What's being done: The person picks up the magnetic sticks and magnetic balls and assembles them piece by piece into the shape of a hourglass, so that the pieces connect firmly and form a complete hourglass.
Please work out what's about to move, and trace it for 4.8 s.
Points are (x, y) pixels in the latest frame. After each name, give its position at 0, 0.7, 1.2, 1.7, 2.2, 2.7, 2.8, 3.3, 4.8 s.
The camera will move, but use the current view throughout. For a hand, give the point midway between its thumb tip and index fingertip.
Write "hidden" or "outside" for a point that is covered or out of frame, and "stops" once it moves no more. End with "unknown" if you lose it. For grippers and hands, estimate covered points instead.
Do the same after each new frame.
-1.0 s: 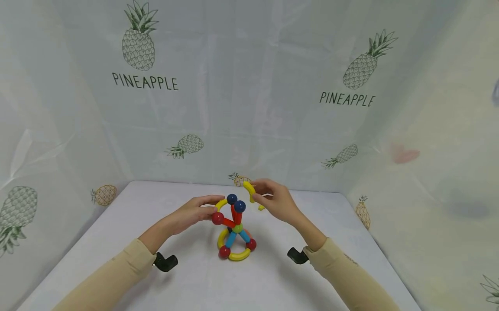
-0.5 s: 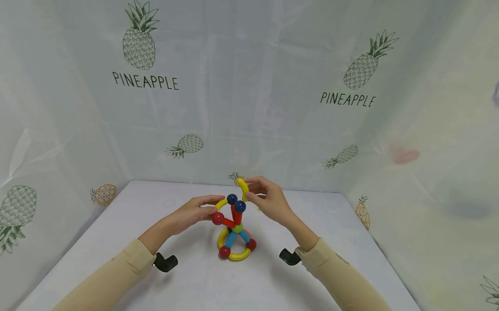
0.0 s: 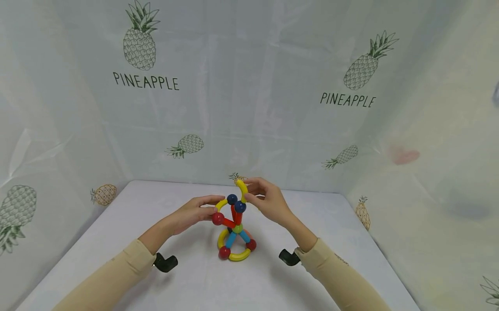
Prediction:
curved yellow magnetic stick: (243, 188) (249, 187) (251, 189) (250, 192) (250, 198) (248, 200) (248, 200) (247, 200) (240, 198)
right hand: (244, 191) (250, 190) (252, 191) (252, 194) (252, 198) (250, 200) (250, 201) (249, 200) (251, 204)

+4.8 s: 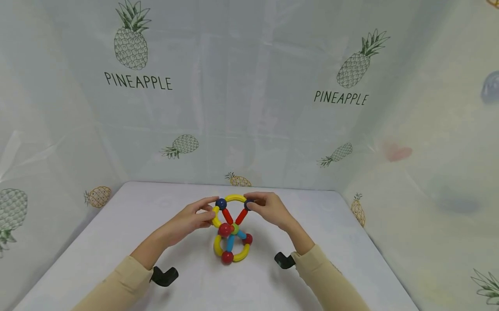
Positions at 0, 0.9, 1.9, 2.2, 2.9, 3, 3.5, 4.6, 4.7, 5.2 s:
curved yellow magnetic stick: (261, 205) (261, 205) (261, 205) (261, 205) (263, 212) (264, 214) (267, 217) (258, 207) stops
right hand: (246, 203) (245, 199) (261, 207) (259, 208) (263, 215) (263, 217) (263, 219) (253, 207) stops

